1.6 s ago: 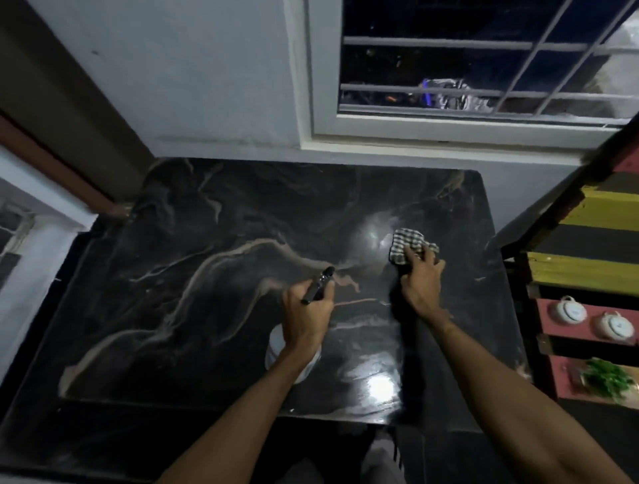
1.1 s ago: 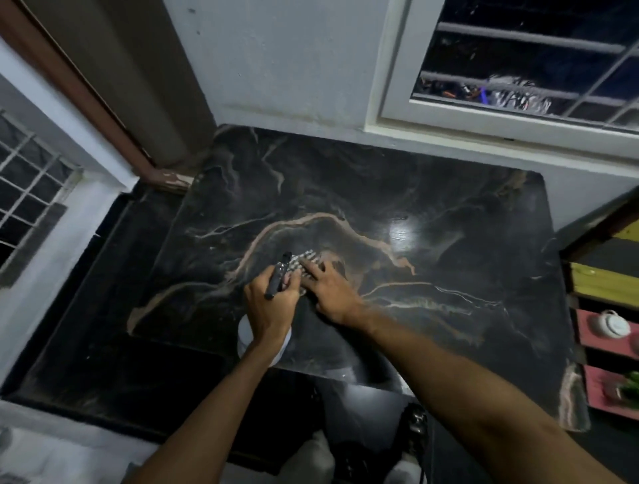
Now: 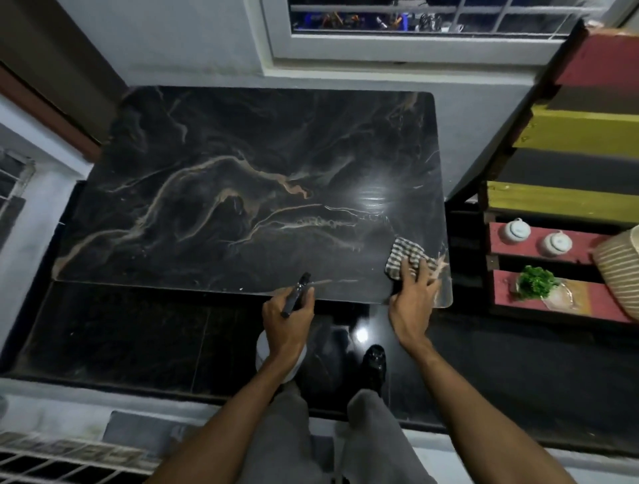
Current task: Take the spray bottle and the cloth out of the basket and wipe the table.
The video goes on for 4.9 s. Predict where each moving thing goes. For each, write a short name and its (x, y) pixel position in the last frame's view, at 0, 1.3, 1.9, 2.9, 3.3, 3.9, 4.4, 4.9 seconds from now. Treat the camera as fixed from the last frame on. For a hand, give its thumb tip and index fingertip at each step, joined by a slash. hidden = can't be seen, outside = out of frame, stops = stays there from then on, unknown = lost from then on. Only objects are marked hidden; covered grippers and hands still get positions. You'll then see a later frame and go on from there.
white spray bottle with black nozzle: (285, 335) (320, 324) (331, 305) (133, 334) (85, 334) (45, 316) (159, 254) (120, 239)
checkered cloth: (407, 259) (393, 284) (403, 240) (190, 263) (156, 226) (131, 215) (285, 192) (194, 185)
left hand: (310, 290)/(305, 310) (352, 292)/(343, 307) (352, 259)/(351, 277) (144, 286)/(142, 303) (91, 287)/(89, 305) (53, 268)/(53, 278) (184, 210)/(176, 222) (135, 194)/(131, 206)
right hand: (401, 301)/(404, 263) (411, 324)/(393, 284) (420, 273)/(403, 238) (215, 285)/(189, 260) (174, 256)/(155, 230) (150, 236)/(133, 214) (288, 229)/(284, 196) (211, 204)/(193, 185)

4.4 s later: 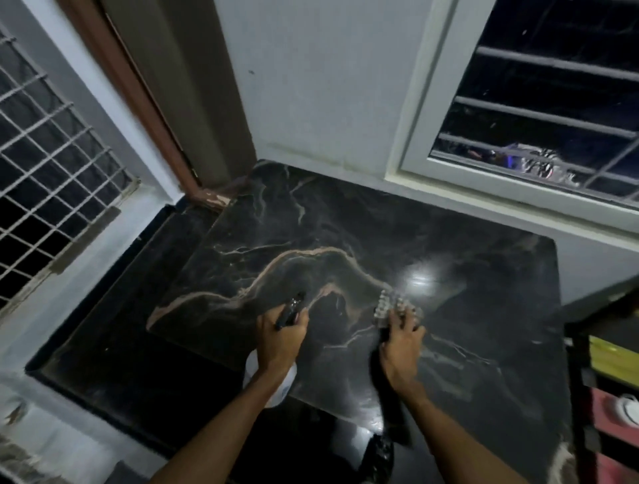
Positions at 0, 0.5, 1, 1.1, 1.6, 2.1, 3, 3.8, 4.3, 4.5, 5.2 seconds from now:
white spray bottle with black nozzle: (275, 357) (238, 327) (158, 293) (154, 290) (166, 264) (241, 259) (445, 291) (418, 239) (449, 306) (451, 356) (380, 384)
checkered cloth: (394, 308) (304, 273) (209, 271) (204, 263) (218, 225) (367, 238) (485, 279) (532, 233) (534, 317) (517, 359) (411, 390)
left hand: (306, 312)/(302, 329) (263, 280)/(258, 294) (178, 253)/(172, 266) (175, 250)/(168, 261) (186, 228)/(182, 237) (266, 228)/(258, 239) (476, 266)/(472, 276) (447, 216)/(440, 225) (482, 278)/(476, 291) (485, 321)/(481, 335) (415, 350)/(406, 365)
right hand: (390, 350)/(391, 311) (315, 297)/(303, 272) (210, 289)/(194, 274) (208, 273)/(193, 260) (226, 242)/(215, 222) (357, 262)/(361, 240) (505, 310)/(491, 278) (527, 257)/(531, 232) (553, 356)/(532, 317) (555, 406)/(523, 360) (435, 433)/(419, 390)

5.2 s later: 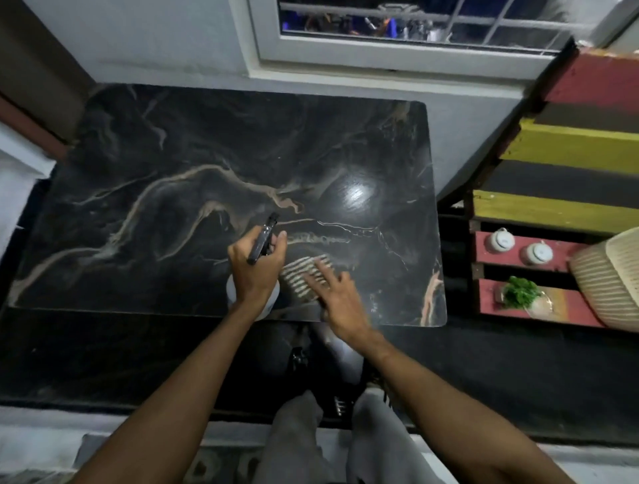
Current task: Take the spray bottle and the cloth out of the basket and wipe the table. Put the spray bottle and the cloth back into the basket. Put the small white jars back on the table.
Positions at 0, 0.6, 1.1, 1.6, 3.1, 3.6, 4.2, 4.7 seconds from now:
white spray bottle with black nozzle: (256, 275) (326, 296) (502, 279) outside (627, 269) stops
checkered cloth: (306, 275) (421, 286) (547, 280) outside (632, 298) stops
small white jar: (501, 240) (501, 240) (501, 240) (501, 240) (501, 240) (501, 240) (515, 230) (451, 189)
small white jar: (537, 253) (537, 253) (537, 253) (537, 253) (537, 253) (537, 253) (563, 249) (527, 203)
left hand: (280, 234)/(274, 250) (352, 257)/(347, 271) (537, 244)/(532, 265) outside (619, 229)/(626, 220) (517, 258)/(496, 229) (523, 243)/(519, 224) (469, 207)/(464, 184)
right hand: (329, 303)/(308, 273) (432, 321)/(420, 282) (567, 315)/(544, 280) outside outside (531, 263)/(555, 255) (549, 248)/(570, 241) (510, 209)/(530, 198)

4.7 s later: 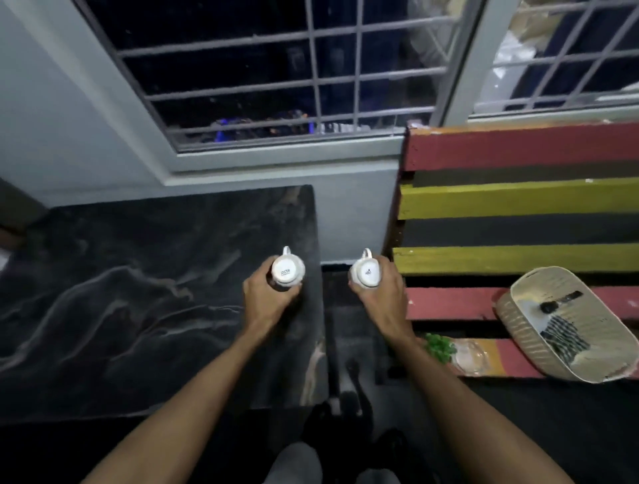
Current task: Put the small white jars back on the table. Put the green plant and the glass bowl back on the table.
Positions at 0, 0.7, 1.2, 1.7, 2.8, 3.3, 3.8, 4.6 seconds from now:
small white jar: (288, 269) (85, 265) (91, 257) (102, 258) hidden hidden hidden (107, 261)
small white jar: (366, 271) (185, 255) (192, 248) (193, 249) hidden hidden hidden (194, 250)
small green plant: (438, 348) (438, 348) (438, 348) (438, 348) (438, 348) (438, 348) (436, 347) (291, 258)
clear glass bowl: (467, 356) (467, 356) (467, 356) (467, 356) (467, 356) (467, 356) (469, 357) (345, 305)
left hand: (305, 284)/(293, 265) (104, 278)/(86, 259) (108, 270)/(94, 250) (112, 273)/(95, 248) (419, 382)/(418, 346) (431, 376)/(422, 337) (443, 367)/(427, 340) (289, 275)/(285, 264)
right hand: (350, 279)/(369, 266) (165, 257)/(183, 251) (174, 253)/(189, 245) (166, 265)/(201, 236) (478, 390)/(484, 379) (472, 371)/(484, 367) (481, 372)/(486, 364) (360, 317)/(360, 305)

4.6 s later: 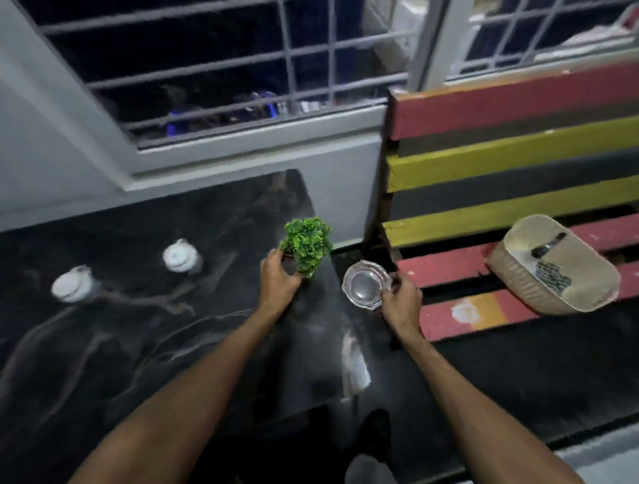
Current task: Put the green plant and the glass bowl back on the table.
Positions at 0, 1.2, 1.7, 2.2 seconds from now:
small green plant: (306, 245) (127, 228) stops
clear glass bowl: (366, 284) (124, 328) stops
left hand: (308, 264)/(297, 253) (136, 249)/(127, 241) (136, 253)/(128, 243) (126, 252)/(122, 241)
right hand: (386, 293)/(383, 282) (158, 323)/(150, 315) stops

